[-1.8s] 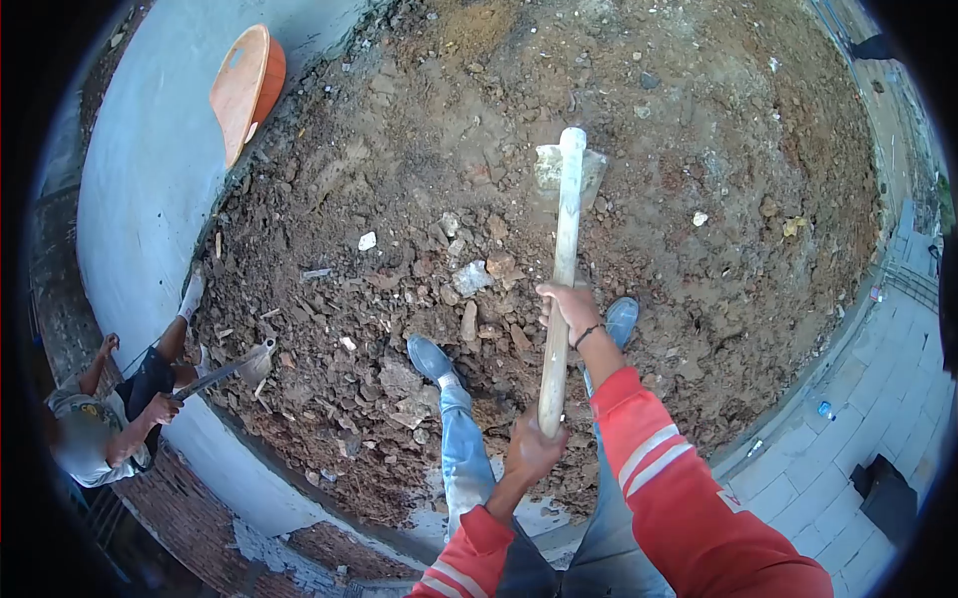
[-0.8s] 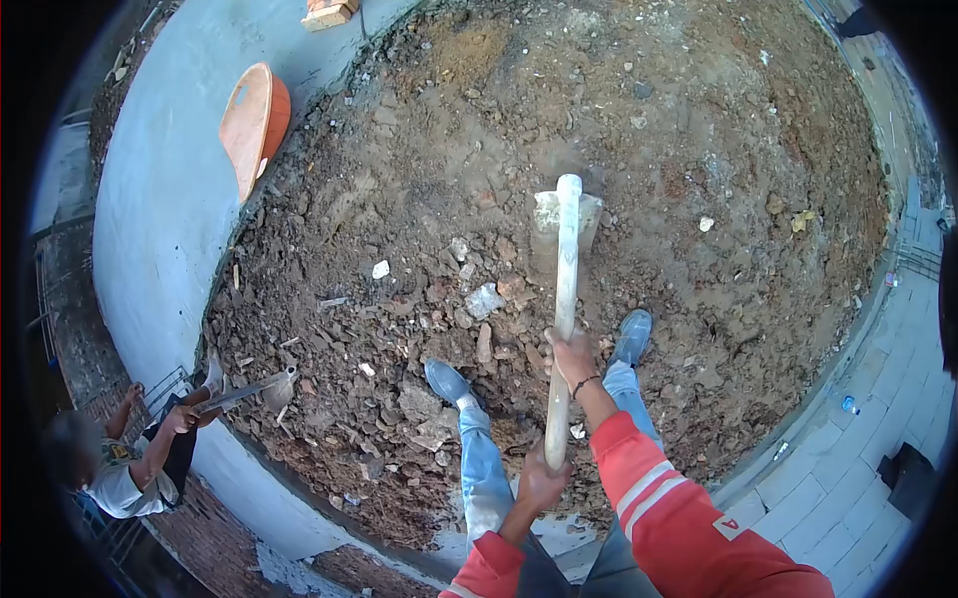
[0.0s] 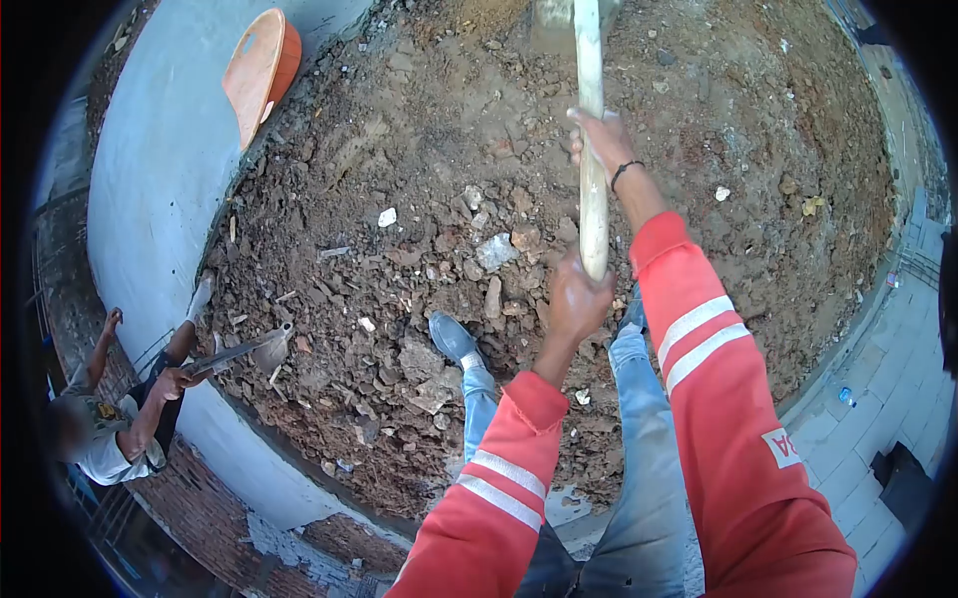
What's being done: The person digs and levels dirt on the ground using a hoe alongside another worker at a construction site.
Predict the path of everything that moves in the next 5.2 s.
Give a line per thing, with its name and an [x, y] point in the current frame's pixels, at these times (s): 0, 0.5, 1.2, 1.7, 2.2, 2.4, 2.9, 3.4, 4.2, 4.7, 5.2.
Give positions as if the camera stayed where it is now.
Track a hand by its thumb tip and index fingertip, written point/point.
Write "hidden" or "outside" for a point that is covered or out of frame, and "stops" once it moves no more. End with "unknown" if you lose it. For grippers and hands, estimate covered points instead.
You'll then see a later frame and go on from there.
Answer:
wooden-handled hoe: [590, 90] [592, 320] [605, 249] [672, 231] [654, 140] [688, 171] [664, 173] [674, 277] [654, 229] [690, 277] [729, 148]
left hand: [610, 263]/[593, 246] [560, 516]/[545, 494] [607, 395]/[590, 385] [609, 448]/[599, 425] [668, 286]/[655, 272] [656, 373]/[648, 348] [678, 322]/[663, 311] [592, 481]/[586, 455] [633, 378]/[620, 359] [632, 471]/[618, 448] [730, 276]/[714, 264]
right hand: [568, 107]/[575, 116] [557, 380]/[565, 382] [586, 261]/[587, 272] [637, 298]/[640, 299] [638, 156]/[637, 174] [665, 214]/[666, 222] [644, 187]/[645, 205] [646, 331]/[641, 341] [633, 239]/[630, 258] [670, 321]/[661, 328] [712, 145]/[705, 165]

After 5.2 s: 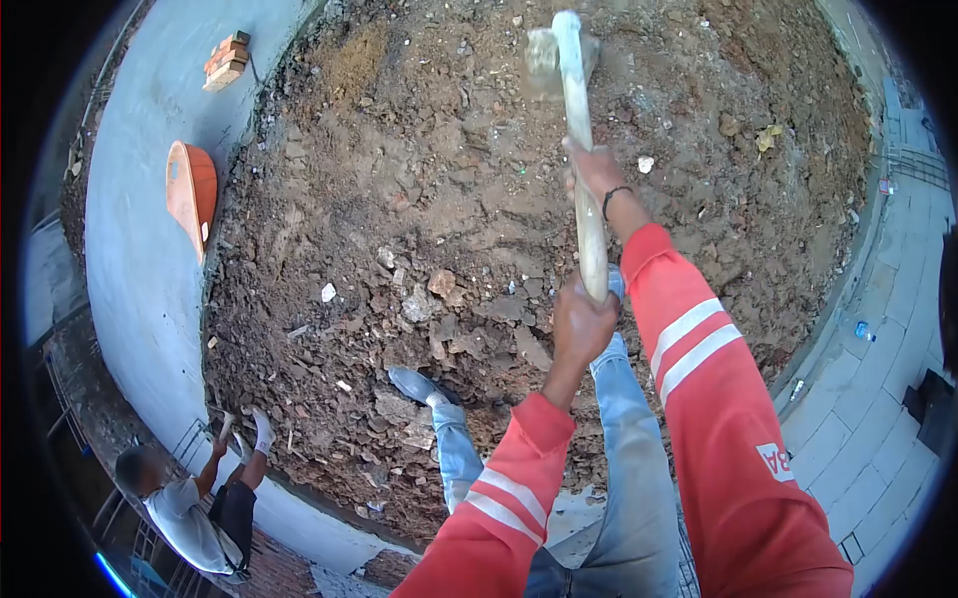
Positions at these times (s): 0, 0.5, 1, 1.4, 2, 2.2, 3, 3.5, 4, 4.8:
wooden-handled hoe: [579, 132] [704, 149] [562, 283] [620, 298] [568, 354] [592, 346] [622, 183] [541, 350] [519, 398] [515, 416]
left hand: [611, 289]/[594, 278] [615, 430]/[599, 388] [553, 461]/[540, 446] [544, 515]/[534, 487] [511, 520]/[497, 499] [522, 522]/[509, 499] [606, 326]/[593, 315] [492, 474]/[485, 455] [491, 508]/[481, 493] [490, 511]/[480, 499]
right hand: [563, 135]/[568, 159] [649, 250]/[640, 265] [540, 317]/[542, 342] [577, 375]/[571, 381] [526, 402]/[528, 410] [540, 407]/[546, 409] [597, 202]/[617, 203] [523, 353]/[530, 362] [497, 404]/[498, 419] [495, 405]/[499, 409]

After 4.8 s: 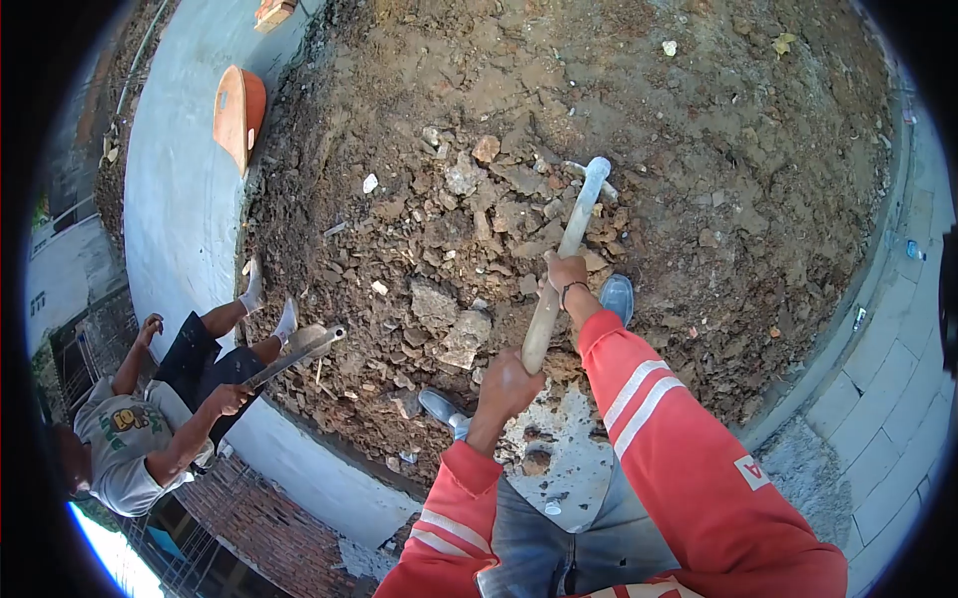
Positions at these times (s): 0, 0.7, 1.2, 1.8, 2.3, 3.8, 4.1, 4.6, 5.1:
wooden-handled hoe: [569, 247] [474, 408] [481, 264] [481, 225] [490, 406] [507, 438] [517, 466] [664, 262] [586, 385]
left hand: [539, 369]/[526, 358] [433, 511]/[429, 494] [468, 425]/[452, 410] [492, 357]/[469, 332] [460, 516]/[452, 502] [436, 499]/[436, 487] [456, 540]/[453, 523] [615, 363]/[608, 341] [541, 475]/[534, 455]
right hand: [545, 251]/[550, 261] [452, 422]/[461, 421] [444, 307]/[459, 294] [479, 248]/[505, 247] [465, 441]/[471, 443] [491, 434]/[493, 438] [490, 475]/[493, 477] [640, 261]/[639, 263] [560, 392]/[562, 399]

